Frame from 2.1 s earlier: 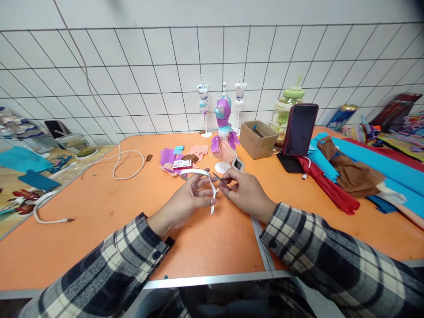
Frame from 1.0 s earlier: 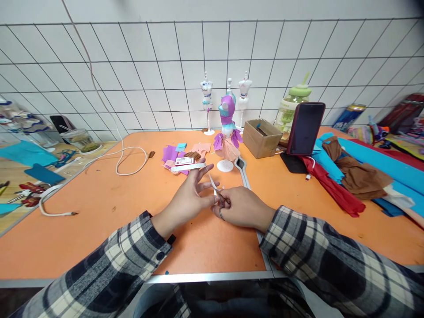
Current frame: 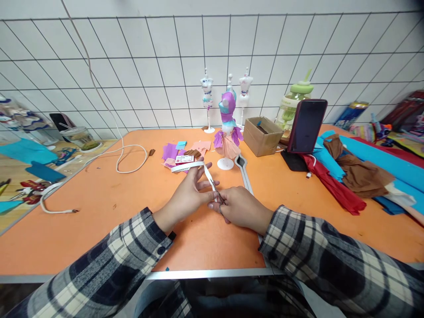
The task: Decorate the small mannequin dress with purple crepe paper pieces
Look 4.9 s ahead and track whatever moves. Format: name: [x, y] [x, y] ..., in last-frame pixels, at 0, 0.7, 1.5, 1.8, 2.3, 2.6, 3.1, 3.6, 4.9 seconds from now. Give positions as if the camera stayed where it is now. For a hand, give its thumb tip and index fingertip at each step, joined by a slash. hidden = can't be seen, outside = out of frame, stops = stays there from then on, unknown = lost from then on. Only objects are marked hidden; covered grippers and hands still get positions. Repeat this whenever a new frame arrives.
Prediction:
white double-sided tape roll: [187, 166] [181, 156] [193, 164] [198, 169] [201, 173] [197, 168] [197, 169] [180, 162] [185, 162]
small metal scissors: [219, 196] [215, 202] [237, 174] [228, 183] [230, 182] [229, 185] [223, 193] [226, 195] [222, 203]
left hand: [222, 193]/[213, 162] [203, 163]/[207, 164] [197, 162]/[204, 164] [217, 190]/[215, 165] [216, 190]/[213, 165] [215, 186]/[212, 160] [211, 184]/[210, 166] [207, 179]/[198, 161] [193, 159]/[201, 165]
right hand: [211, 206]/[220, 214] [201, 207]/[217, 226] [221, 178]/[221, 173] [215, 191]/[217, 187] [222, 191]/[222, 187] [216, 196]/[221, 189] [216, 205]/[216, 192] [210, 207]/[217, 208] [209, 212]/[221, 215]

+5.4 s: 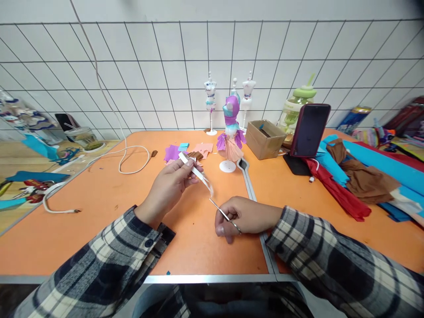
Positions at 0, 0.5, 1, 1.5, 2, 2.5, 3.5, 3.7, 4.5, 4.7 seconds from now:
white double-sided tape roll: [191, 166] [202, 169] [200, 169] [202, 165] [205, 172] [209, 173] [194, 172] [196, 172] [196, 171] [205, 181]
small metal scissors: [225, 216] [238, 178] [228, 187] [229, 190] [229, 188] [236, 177] [225, 203] [225, 203] [232, 183] [231, 181]
left hand: [197, 160]/[199, 165] [203, 165]/[206, 171] [210, 172]/[213, 170] [212, 173]/[216, 170] [218, 183]/[214, 172] [220, 193]/[214, 162] [222, 197]/[216, 160] [217, 182]/[216, 167] [209, 179]/[216, 177] [208, 176]/[220, 173]
right hand: [213, 240]/[222, 237] [222, 184]/[223, 175] [213, 196]/[216, 190] [213, 196]/[216, 197] [216, 195]/[219, 195] [224, 185]/[224, 176] [212, 216]/[226, 220] [213, 218]/[226, 222] [217, 193]/[216, 183] [222, 190]/[219, 178]

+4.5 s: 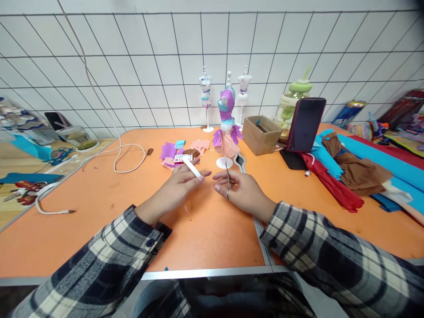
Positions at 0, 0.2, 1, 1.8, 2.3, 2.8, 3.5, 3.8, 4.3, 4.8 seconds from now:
white double-sided tape roll: [192, 168] [201, 177] [207, 171] [200, 164] [199, 164] [202, 171] [204, 172] [200, 169] [195, 165] [198, 166]
small metal scissors: [228, 179] [227, 177] [223, 180] [227, 180] [226, 178] [226, 178] [228, 179] [232, 173] [221, 204] [220, 200]
left hand: [205, 176]/[212, 174] [204, 172]/[216, 169] [206, 172]/[215, 171] [206, 169]/[209, 172] [211, 171]/[210, 177] [214, 173]/[211, 180] [217, 190]/[213, 176] [214, 185]/[210, 168] [212, 184]/[207, 162] [216, 188]/[212, 161]
right hand: [214, 189]/[213, 179] [219, 186]/[215, 174] [216, 186]/[223, 187] [214, 190]/[227, 183] [215, 191]/[226, 183] [215, 191]/[224, 184] [214, 190]/[227, 183] [218, 181]/[223, 178] [203, 220]/[220, 220] [203, 212]/[215, 211]

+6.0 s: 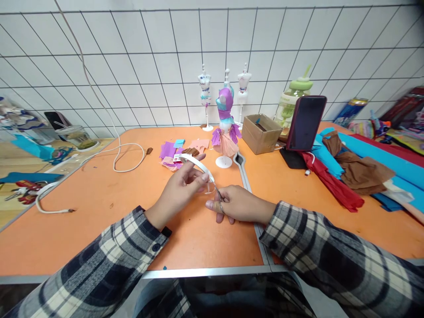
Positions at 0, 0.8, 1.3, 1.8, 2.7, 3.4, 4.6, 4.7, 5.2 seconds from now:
white double-sided tape roll: [193, 163] [182, 158] [175, 156] [181, 158] [188, 161] [188, 162] [169, 152] [155, 146] [195, 168]
small metal scissors: [219, 197] [219, 199] [233, 202] [221, 206] [217, 195] [217, 195] [220, 202] [220, 193] [231, 179]
left hand: [211, 175]/[208, 158] [195, 160]/[197, 159] [197, 166]/[193, 158] [208, 181]/[203, 164] [215, 188]/[210, 164] [216, 189]/[213, 161] [176, 149]/[183, 153] [162, 144]/[171, 144] [203, 168]/[206, 171]
right hand: [201, 208]/[216, 210] [202, 198]/[216, 218] [228, 214]/[234, 235] [204, 223]/[215, 222] [205, 207]/[220, 208] [204, 208]/[218, 211] [202, 207]/[216, 221] [207, 202]/[216, 215] [216, 184]/[214, 180]

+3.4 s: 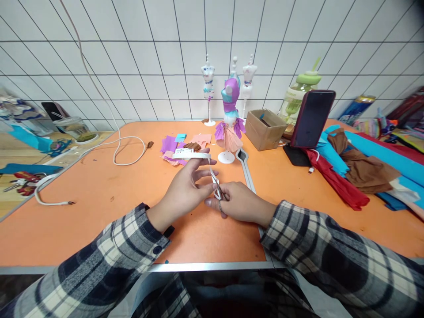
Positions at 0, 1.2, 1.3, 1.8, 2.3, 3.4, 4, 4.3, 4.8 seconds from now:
white double-sided tape roll: [191, 156] [171, 145] [156, 139] [197, 162] [200, 164] [181, 154] [187, 157] stops
small metal scissors: [219, 191] [222, 197] [223, 189] [234, 174] [230, 171] [238, 183] [221, 193] stops
left hand: [219, 184]/[216, 156] [178, 142]/[185, 147] [164, 136]/[172, 137] [206, 163]/[209, 166] [222, 187]/[216, 168] [214, 177]/[203, 157] [218, 186]/[213, 156] [219, 186]/[212, 148] [219, 187]/[214, 151]
right hand: [206, 204]/[220, 207] [204, 203]/[218, 217] [209, 197]/[218, 210] [218, 179]/[217, 176] [215, 184]/[222, 180] [216, 191]/[219, 189] [215, 205]/[227, 206] [213, 201]/[223, 203] [210, 203]/[221, 207]

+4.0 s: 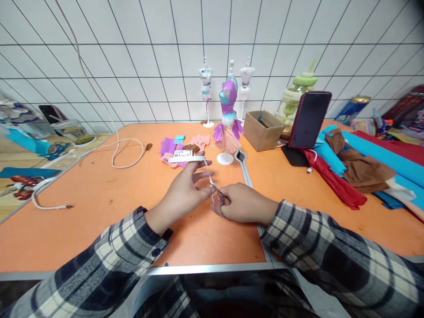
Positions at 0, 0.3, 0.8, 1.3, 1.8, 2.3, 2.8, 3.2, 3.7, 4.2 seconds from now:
white double-sided tape roll: [186, 159] [187, 159] [187, 160] [187, 160] [189, 157] [169, 148] [192, 158] [195, 161] [188, 161] [186, 164]
small metal scissors: [221, 194] [220, 192] [218, 194] [218, 194] [221, 194] [222, 201] [235, 173] [229, 173] [232, 171] [227, 172]
left hand: [217, 187]/[212, 158] [218, 187]/[211, 150] [218, 188]/[212, 153] [217, 189]/[214, 160] [213, 173]/[212, 159] [184, 148]/[190, 155] [199, 158]/[204, 161] [220, 184]/[210, 162] [220, 182]/[210, 154] [218, 184]/[211, 156]
right hand: [215, 207]/[227, 207] [213, 203]/[222, 204] [210, 204]/[221, 208] [206, 205]/[215, 211] [206, 206]/[221, 210] [205, 196]/[218, 218] [220, 177]/[219, 168] [217, 183]/[221, 179] [211, 183]/[227, 177] [216, 186]/[226, 182]

